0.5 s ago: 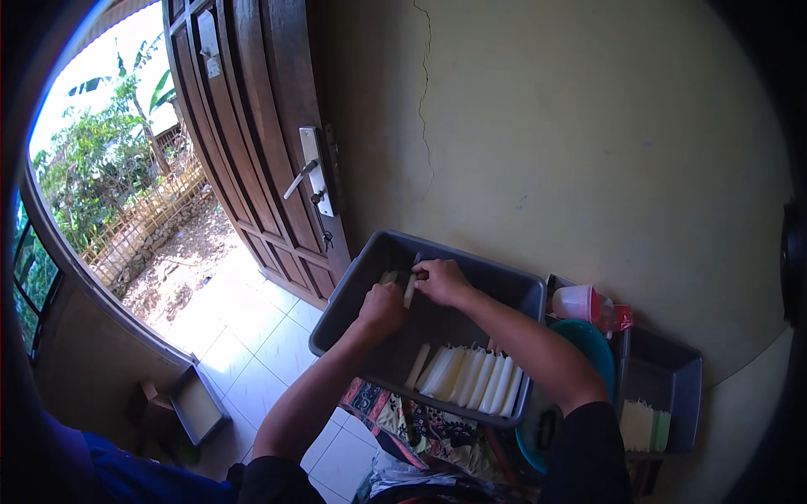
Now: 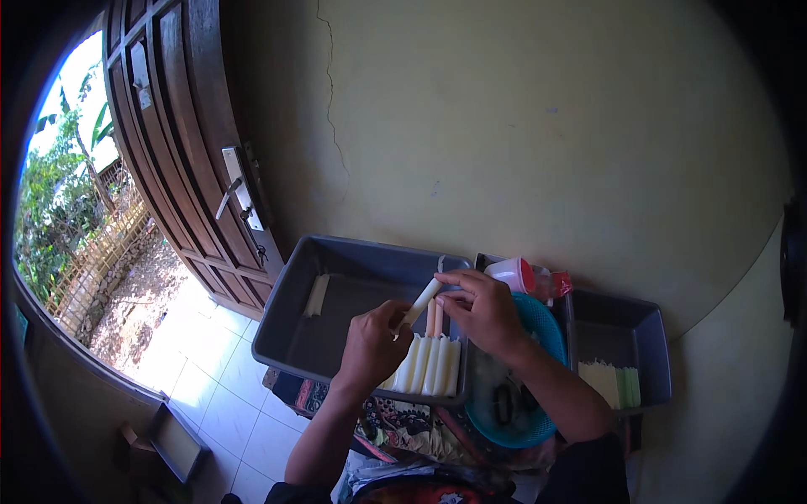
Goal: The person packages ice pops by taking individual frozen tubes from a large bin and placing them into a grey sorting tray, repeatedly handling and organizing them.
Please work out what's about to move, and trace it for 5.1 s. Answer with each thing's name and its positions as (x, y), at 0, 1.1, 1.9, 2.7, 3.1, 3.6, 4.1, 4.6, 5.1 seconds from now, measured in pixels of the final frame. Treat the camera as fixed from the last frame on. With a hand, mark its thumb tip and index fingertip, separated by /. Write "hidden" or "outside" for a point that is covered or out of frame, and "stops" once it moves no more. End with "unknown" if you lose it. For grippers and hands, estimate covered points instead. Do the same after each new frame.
white ice pop tube: (420, 304) (492, 335) (487, 333) (484, 341) (486, 342) (484, 340) (476, 331) (401, 305) (398, 343)
black-handled scissors: (508, 392) (500, 377) (525, 383) (522, 380) (521, 384) (511, 377) (507, 380) (504, 398) (504, 398)
left hand: (406, 326)/(406, 306) (473, 345)/(482, 328) (464, 342)/(478, 325) (458, 352)/(482, 333) (460, 349)/(481, 333) (457, 345)/(476, 331) (452, 339)/(467, 324) (389, 324)/(389, 303) (396, 361)/(390, 340)
right hand: (440, 299)/(439, 275) (499, 398)/(510, 372) (512, 412)/(530, 368) (508, 406)/(522, 364) (507, 407)/(521, 366) (502, 397)/(515, 365) (500, 399)/(510, 369) (417, 298)/(417, 273) (402, 324)/(402, 316)

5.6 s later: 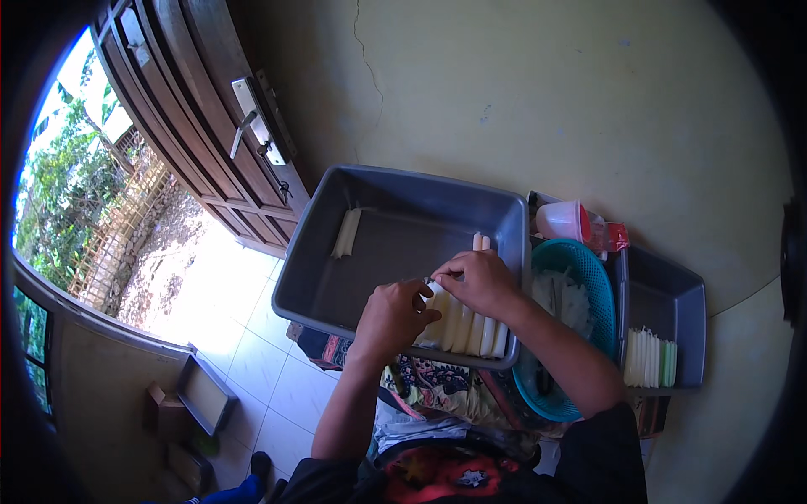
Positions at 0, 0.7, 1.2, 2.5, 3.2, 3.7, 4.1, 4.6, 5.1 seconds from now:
white ice pop tube: (430, 300) (426, 300) (410, 308) stops
white ice pop tube: (352, 232) (352, 232) (352, 232) (376, 220) (553, 288) (559, 294) (559, 293) (552, 286) (539, 280)
black-handled scissors: (549, 359) (549, 359) (549, 359) (549, 359) (549, 359) (554, 346) (549, 345) (554, 338) (576, 348)
left hand: (436, 316)/(426, 295) (426, 302)/(421, 289) (386, 259)/(386, 252) (369, 240)/(366, 227) (531, 307)/(545, 280) (537, 312)/(555, 288) (537, 312)/(555, 288) (527, 304)/(549, 279) (508, 302)/(536, 272)
right hand: (438, 277)/(440, 272) (436, 280)/(434, 273) (427, 243)/(424, 226) (392, 206)/(383, 195) (571, 309)/(577, 271) (547, 354)/(560, 326) (535, 359)/(552, 331) (545, 361)/(558, 326) (556, 378)/(574, 334)

